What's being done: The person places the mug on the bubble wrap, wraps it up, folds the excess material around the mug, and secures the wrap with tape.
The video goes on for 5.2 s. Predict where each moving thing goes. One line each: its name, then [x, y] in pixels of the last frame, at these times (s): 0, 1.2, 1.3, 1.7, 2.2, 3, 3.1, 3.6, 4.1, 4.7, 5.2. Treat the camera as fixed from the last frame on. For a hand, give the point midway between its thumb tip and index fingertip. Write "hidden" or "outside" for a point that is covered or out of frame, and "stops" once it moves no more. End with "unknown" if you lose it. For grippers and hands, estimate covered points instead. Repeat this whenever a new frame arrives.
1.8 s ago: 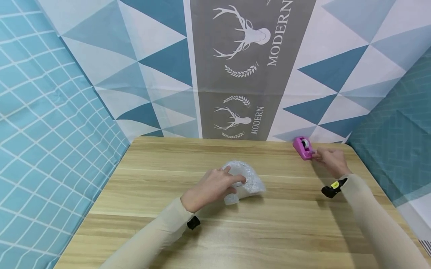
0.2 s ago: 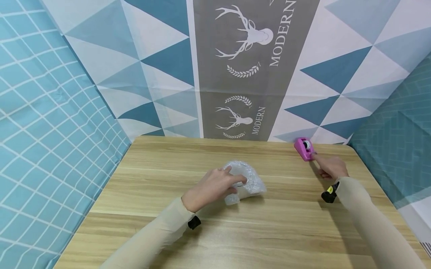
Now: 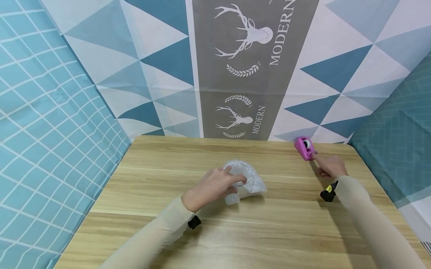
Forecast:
strip of clear tape: hidden hidden hidden hidden hidden hidden hidden [264, 174] [249, 183] [239, 189] [241, 185]
left hand: [238, 189] [238, 189] [238, 189] [238, 189] [238, 189] [238, 189] [238, 189] [238, 188] [234, 186] [230, 192] [229, 192]
right hand: [313, 164] [311, 163] [311, 163] [311, 163] [313, 164] [303, 164] [298, 164] [262, 168] [255, 180] [253, 192] [247, 194]

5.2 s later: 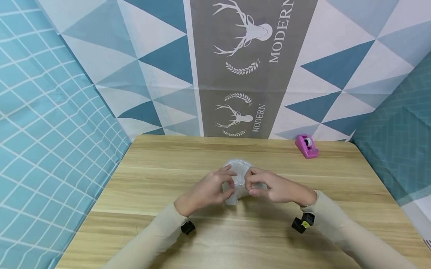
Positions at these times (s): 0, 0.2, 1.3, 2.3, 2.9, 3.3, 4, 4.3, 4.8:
left hand: [229, 191] [228, 191] [231, 189] [232, 192] [227, 189] [232, 187] [230, 187] [231, 186] [236, 184]

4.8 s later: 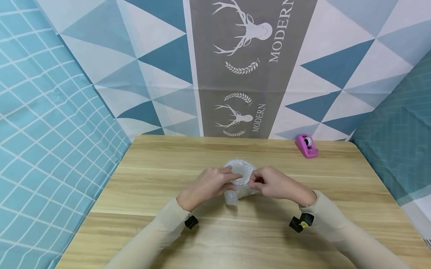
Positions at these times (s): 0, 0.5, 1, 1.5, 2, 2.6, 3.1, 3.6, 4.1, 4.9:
right hand: [248, 188] [251, 189] [252, 189] [252, 187] [250, 186] [249, 181] [240, 185] stops

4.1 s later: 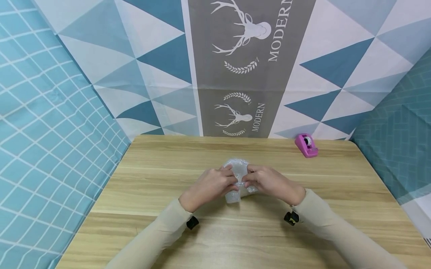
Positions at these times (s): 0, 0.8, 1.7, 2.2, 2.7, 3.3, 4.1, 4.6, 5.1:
left hand: [233, 189] [233, 188] [228, 178] [226, 177] [227, 176] [225, 173] [217, 166] [214, 165] [227, 190]
right hand: [240, 186] [239, 186] [240, 180] [243, 168] [243, 172] [244, 181] [245, 187] [244, 186] [241, 182]

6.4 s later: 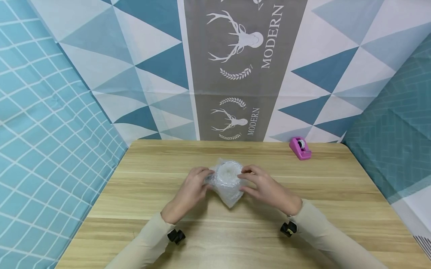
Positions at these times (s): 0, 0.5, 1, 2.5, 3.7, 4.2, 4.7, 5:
bubble-wrapped mug: [228, 182] [227, 181] [222, 175] [213, 166] [213, 165] [210, 164] [207, 163] [205, 160]
left hand: [209, 181] [207, 179] [202, 173] [192, 163] [197, 165] [195, 162] [192, 162] [189, 160]
right hand: [235, 184] [232, 183] [226, 178] [215, 169] [216, 166] [212, 165] [209, 163] [207, 161]

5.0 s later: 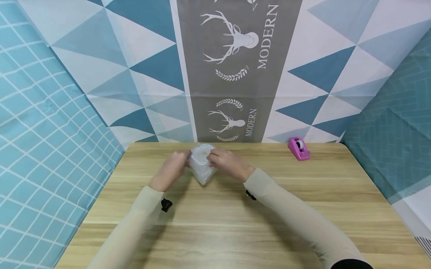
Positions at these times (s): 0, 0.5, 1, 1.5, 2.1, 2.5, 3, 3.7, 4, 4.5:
bubble-wrapped mug: [202, 163] [201, 161] [198, 159] [196, 157] [194, 154] [192, 153] [190, 152] stops
left hand: [186, 163] [186, 162] [182, 159] [180, 156] [177, 152] [175, 151] [174, 150] [175, 149] [181, 150] [180, 149]
right hand: [204, 163] [203, 162] [200, 159] [198, 157] [195, 154] [193, 153] [191, 152] stops

